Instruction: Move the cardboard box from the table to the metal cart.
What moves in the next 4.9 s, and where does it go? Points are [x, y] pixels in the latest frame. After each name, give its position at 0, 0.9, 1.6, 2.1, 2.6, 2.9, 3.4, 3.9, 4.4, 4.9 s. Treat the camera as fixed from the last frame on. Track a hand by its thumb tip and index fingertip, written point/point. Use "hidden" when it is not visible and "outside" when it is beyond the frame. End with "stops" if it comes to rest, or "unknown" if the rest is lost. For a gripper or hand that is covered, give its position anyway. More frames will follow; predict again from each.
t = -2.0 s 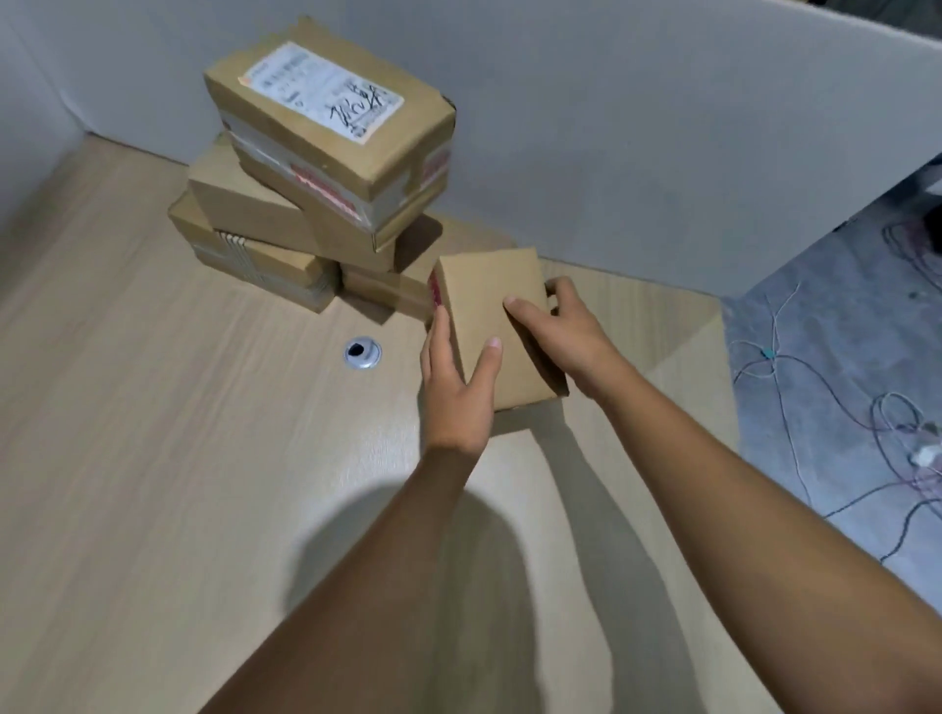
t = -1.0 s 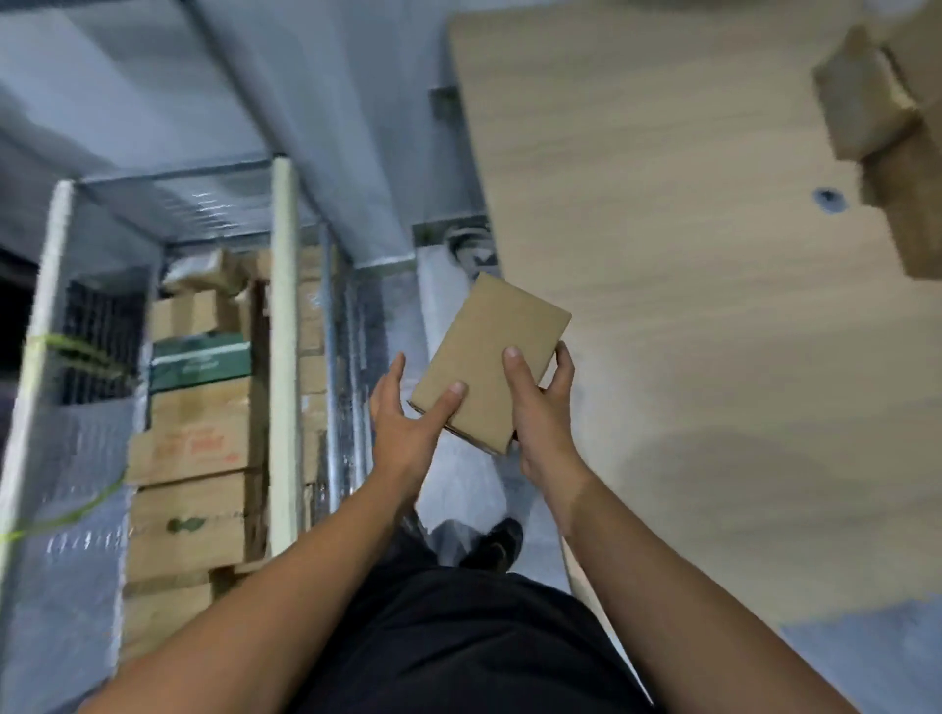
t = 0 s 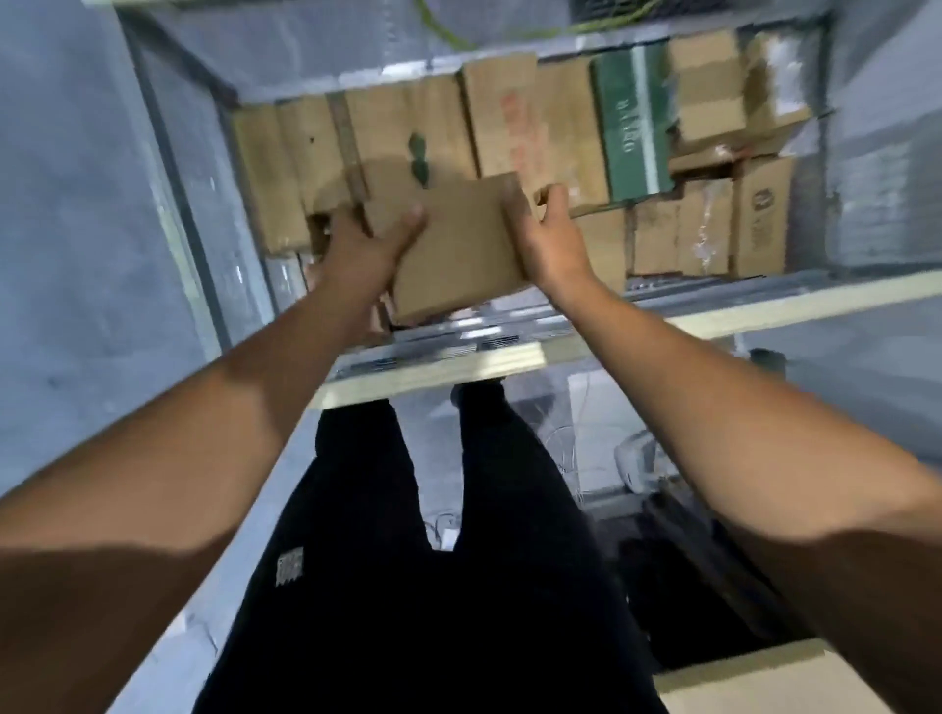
small plain cardboard box: [449, 247] [422, 281] [406, 281] stops
left hand: [432, 210]/[380, 206] [407, 262]/[372, 260] [559, 260]/[525, 209] outside outside outside outside outside outside outside
right hand: [507, 185]/[528, 218] [436, 267]/[461, 263] [642, 290]/[684, 278] outside outside outside outside outside outside outside

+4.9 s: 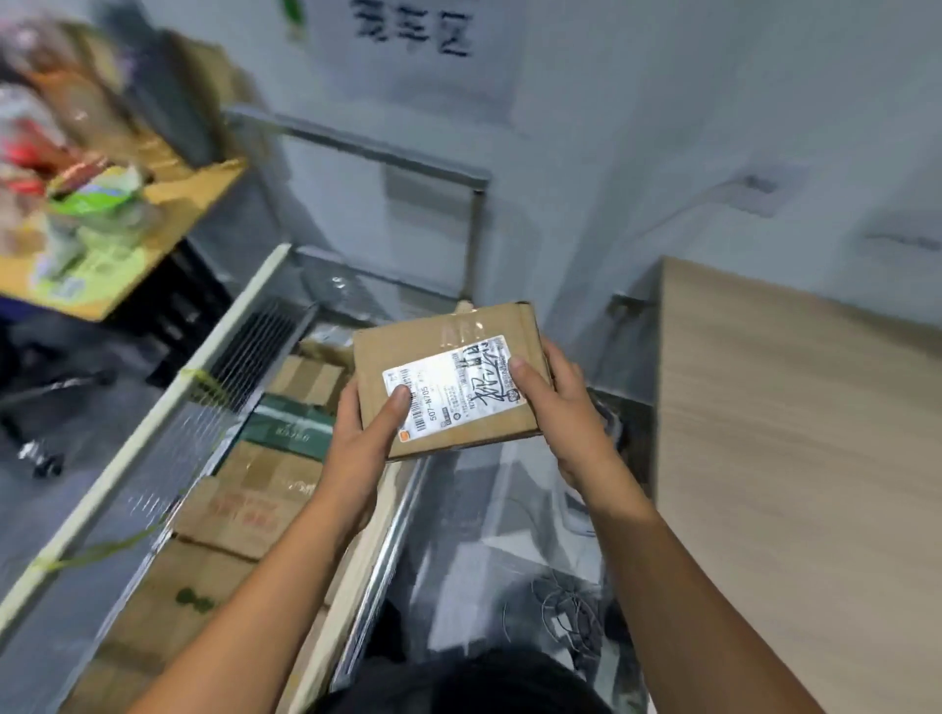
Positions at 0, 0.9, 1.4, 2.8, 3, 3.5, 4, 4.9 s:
cardboard box with handwritten label: [449, 380] [312, 527] [331, 555] hidden hidden hidden hidden hidden
flat cardboard box with white label: outside outside outside outside outside outside outside [765, 431]
left hand: [408, 387]/[385, 364] [280, 537]/[266, 561] [300, 562]/[279, 592] [709, 385]/[688, 359] [843, 430]/[829, 404] outside outside [737, 433]/[696, 409]
right hand: [514, 359]/[526, 326] [286, 492]/[307, 480] [308, 523]/[326, 502] [799, 432]/[822, 437] outside outside outside [806, 468]/[829, 459]

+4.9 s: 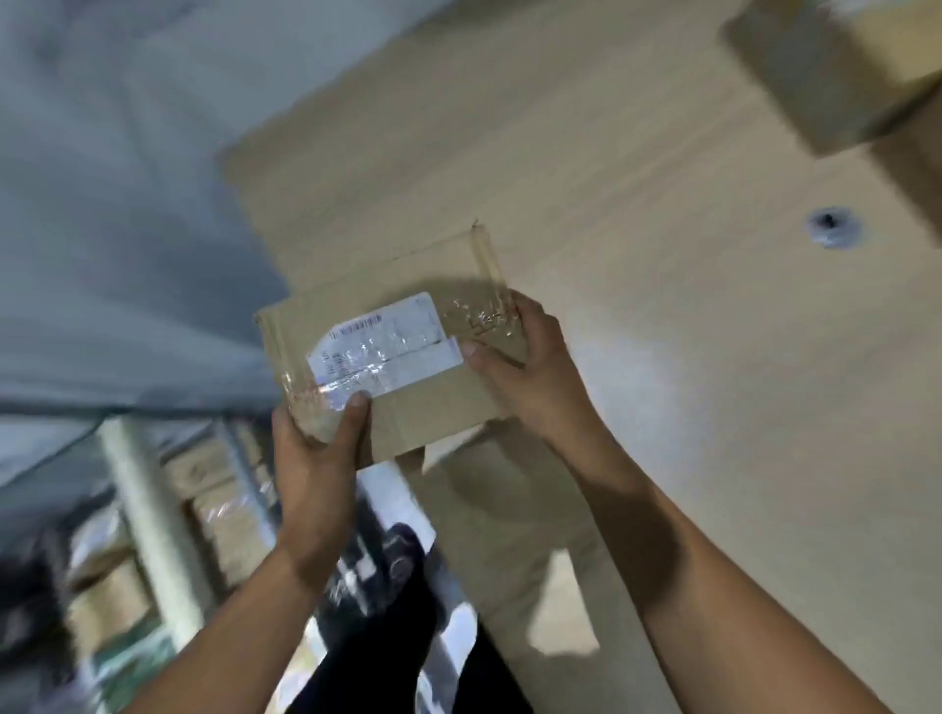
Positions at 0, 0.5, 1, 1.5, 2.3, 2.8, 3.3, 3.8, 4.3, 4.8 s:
flat cardboard box with white label: [395, 347] [13, 629] outside [238, 602] [246, 624] [250, 637] stops
cardboard box with striped tape: [832, 66] [832, 66] [832, 66] [832, 66] [832, 66] [832, 66] [832, 66] [832, 66] [846, 33] [706, 91]
left hand: [358, 393]/[323, 383] outside outside [194, 652]/[216, 683] [198, 678]/[206, 712] outside [212, 432]/[195, 363] [641, 249]/[625, 178] outside [776, 73]/[793, 23]
right hand: [463, 350]/[489, 298] [8, 619]/[15, 542] outside [164, 611]/[171, 568] [153, 645]/[148, 619] [36, 620]/[50, 549] [362, 379]/[420, 318] [729, 286]/[777, 274] [732, 257]/[788, 237] [748, 245]/[794, 240]

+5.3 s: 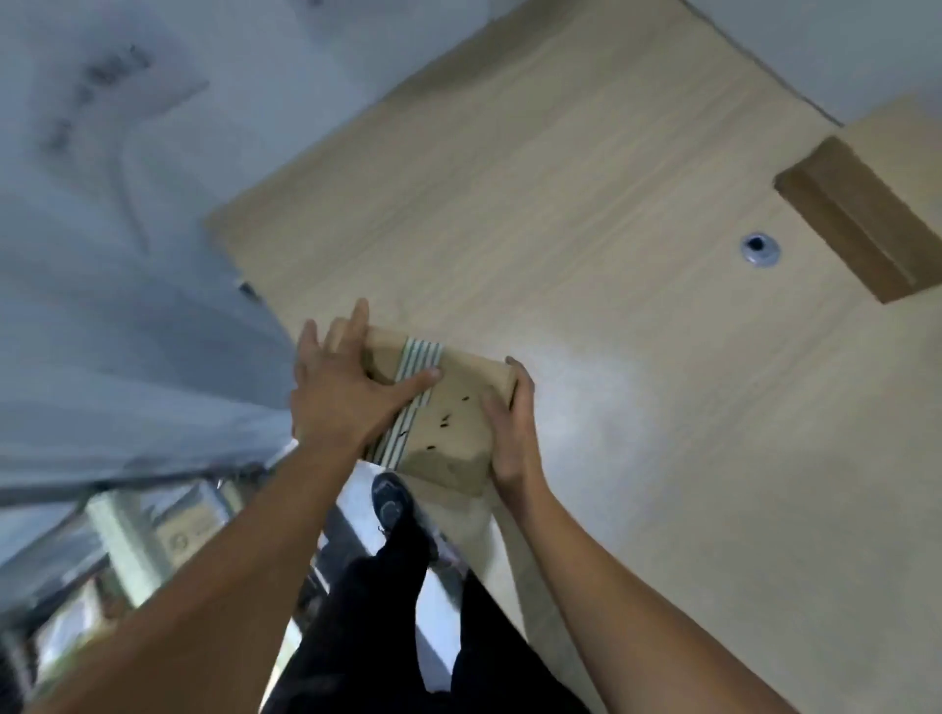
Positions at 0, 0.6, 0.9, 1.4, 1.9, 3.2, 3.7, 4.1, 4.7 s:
cardboard box with striped tape: [427, 405] [16, 708] outside [164, 641] [175, 639] hidden hidden hidden hidden
long plain cardboard box: [871, 199] [871, 199] [871, 199] [871, 199] [871, 199] [871, 199] [871, 199] [888, 184] [867, 253]
left hand: [440, 369]/[368, 302] outside outside [152, 645]/[159, 676] [172, 647]/[165, 704] [576, 431]/[531, 359] [883, 297]/[861, 239] outside [941, 290]/outside
right hand: [483, 383]/[505, 359] outside outside [134, 641]/[136, 622] [168, 631]/[145, 615] [671, 413]/[699, 372] [819, 355]/[860, 352] [797, 356]/[852, 349] outside

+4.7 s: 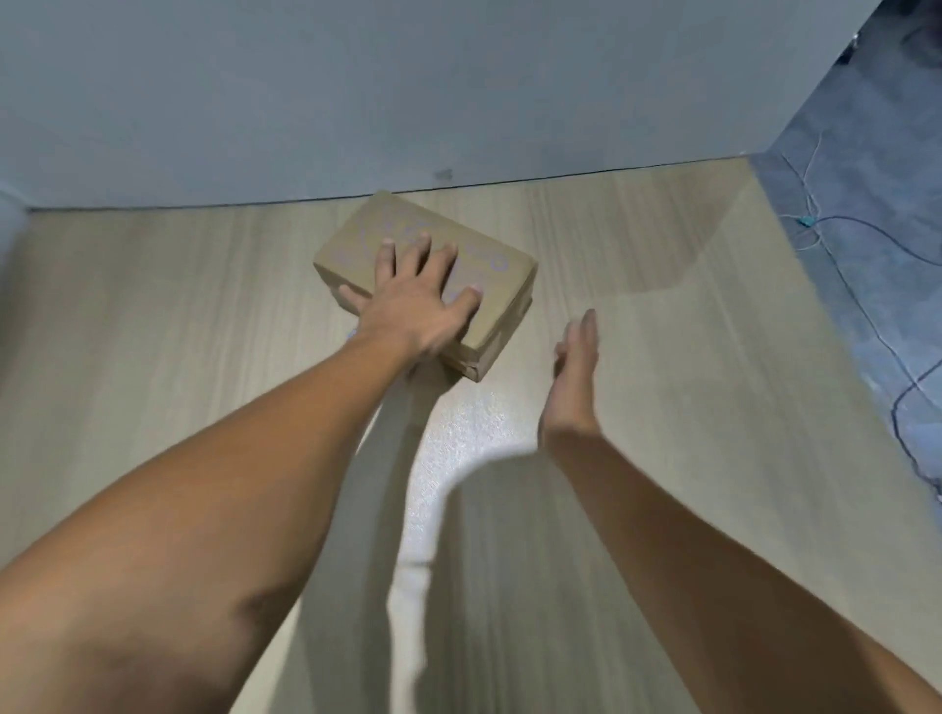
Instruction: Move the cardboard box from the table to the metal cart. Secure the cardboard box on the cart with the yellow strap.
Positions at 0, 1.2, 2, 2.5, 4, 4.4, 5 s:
long plain cardboard box: [427, 280] outside outside outside outside stops
left hand: [476, 280]/[454, 238] outside outside outside unknown
right hand: [562, 321]/[579, 306] outside outside outside unknown

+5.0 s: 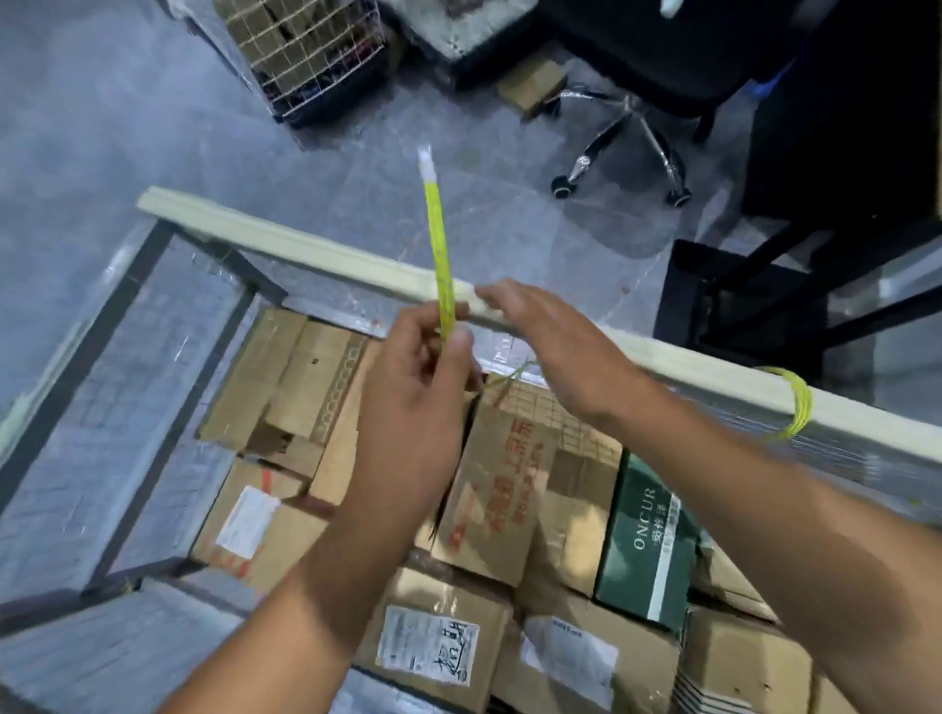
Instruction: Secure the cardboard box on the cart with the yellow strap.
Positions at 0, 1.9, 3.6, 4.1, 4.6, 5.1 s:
yellow strap: [445, 294] [388, 468] [664, 468] [683, 533] [695, 577] [705, 609]
left hand: [463, 333]/[472, 317] [39, 656]/[64, 614] [616, 375]/[603, 344] unknown
right hand: [486, 291]/[466, 309] [197, 613]/[203, 609] [825, 429]/[851, 389] unknown

